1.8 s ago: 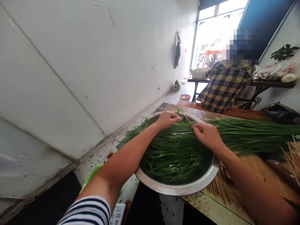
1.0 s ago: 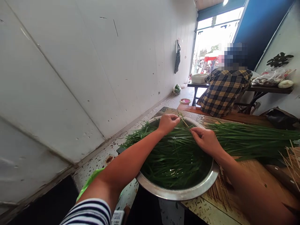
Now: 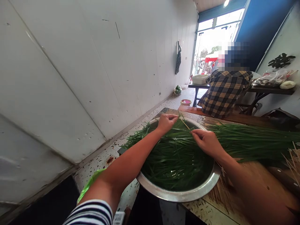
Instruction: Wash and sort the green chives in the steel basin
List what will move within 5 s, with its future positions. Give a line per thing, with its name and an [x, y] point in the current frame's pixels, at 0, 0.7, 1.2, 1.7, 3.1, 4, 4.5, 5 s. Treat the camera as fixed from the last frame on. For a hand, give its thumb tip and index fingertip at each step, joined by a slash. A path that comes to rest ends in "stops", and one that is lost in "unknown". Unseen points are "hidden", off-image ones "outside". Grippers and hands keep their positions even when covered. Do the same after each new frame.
left hand: [178, 118]/[179, 118] [179, 129]/[179, 130] [177, 119]/[177, 119] [177, 120]/[177, 119] [178, 124]/[175, 124] [175, 121]/[176, 120] stops

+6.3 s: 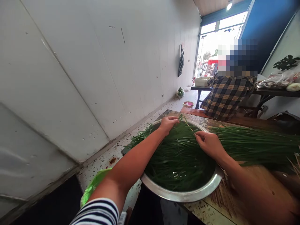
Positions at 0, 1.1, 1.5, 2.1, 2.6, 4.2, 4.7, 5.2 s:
bamboo skewer threaded with green chives: [190, 128] [189, 129] [189, 129] [190, 129] [190, 128] [222, 118] [197, 134] [198, 133]
left hand: [179, 120]/[179, 118] [179, 120]/[179, 119] [179, 120]/[179, 119] [184, 124]/[185, 124] [168, 124]/[167, 125] [193, 133]/[194, 135] [183, 131]/[185, 132] [183, 134]/[183, 134]
right hand: [196, 136]/[193, 136] [195, 136]/[192, 137] [195, 136]/[192, 137] [195, 136]/[192, 137] [196, 136]/[193, 137] [222, 123]/[220, 126] [204, 138]/[201, 139] [203, 137]/[199, 140]

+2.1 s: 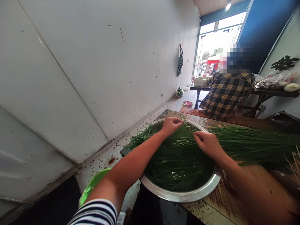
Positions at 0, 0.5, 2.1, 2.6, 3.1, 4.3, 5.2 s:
bamboo skewer threaded with green chives: [189, 129] [189, 127] [221, 118] [197, 134] [197, 133] [195, 136] [195, 136]
left hand: [184, 124]/[184, 124] [168, 124]/[166, 124] [192, 133]/[193, 135] [183, 131]/[184, 132] [183, 134]/[183, 134] [181, 126]/[184, 124] [185, 130]/[184, 132]
right hand: [194, 135]/[191, 137] [195, 136]/[192, 137] [222, 123]/[219, 126] [203, 138]/[200, 139] [202, 137]/[198, 140] [200, 141]/[196, 143] [200, 141]/[197, 143]

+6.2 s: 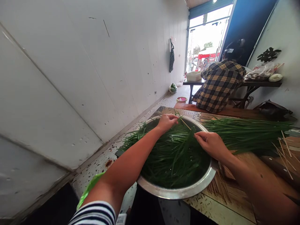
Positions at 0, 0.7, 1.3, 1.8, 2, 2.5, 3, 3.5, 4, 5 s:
left hand: [177, 119]/[179, 119] [179, 133]/[179, 131] [177, 121]/[179, 121] [177, 120]/[179, 119] [177, 120]/[179, 119] [184, 130]/[183, 130] [181, 126]/[180, 128] [178, 121]/[179, 121] [177, 119]/[178, 120] [178, 120]/[179, 124]

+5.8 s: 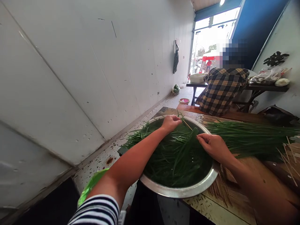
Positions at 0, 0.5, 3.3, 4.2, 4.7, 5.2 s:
right hand: [197, 137]/[194, 140] [198, 138]/[194, 140] [205, 135]/[204, 139] [199, 136]/[196, 138] stops

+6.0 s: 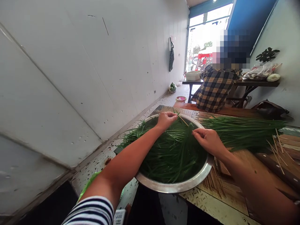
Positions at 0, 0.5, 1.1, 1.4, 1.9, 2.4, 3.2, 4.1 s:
left hand: [177, 117]/[177, 116] [179, 117]/[179, 117] [178, 129]/[177, 128] [177, 130]/[178, 130] [177, 119]/[178, 118] [177, 118]/[178, 117] [175, 120]/[171, 125] [175, 118]/[175, 120]

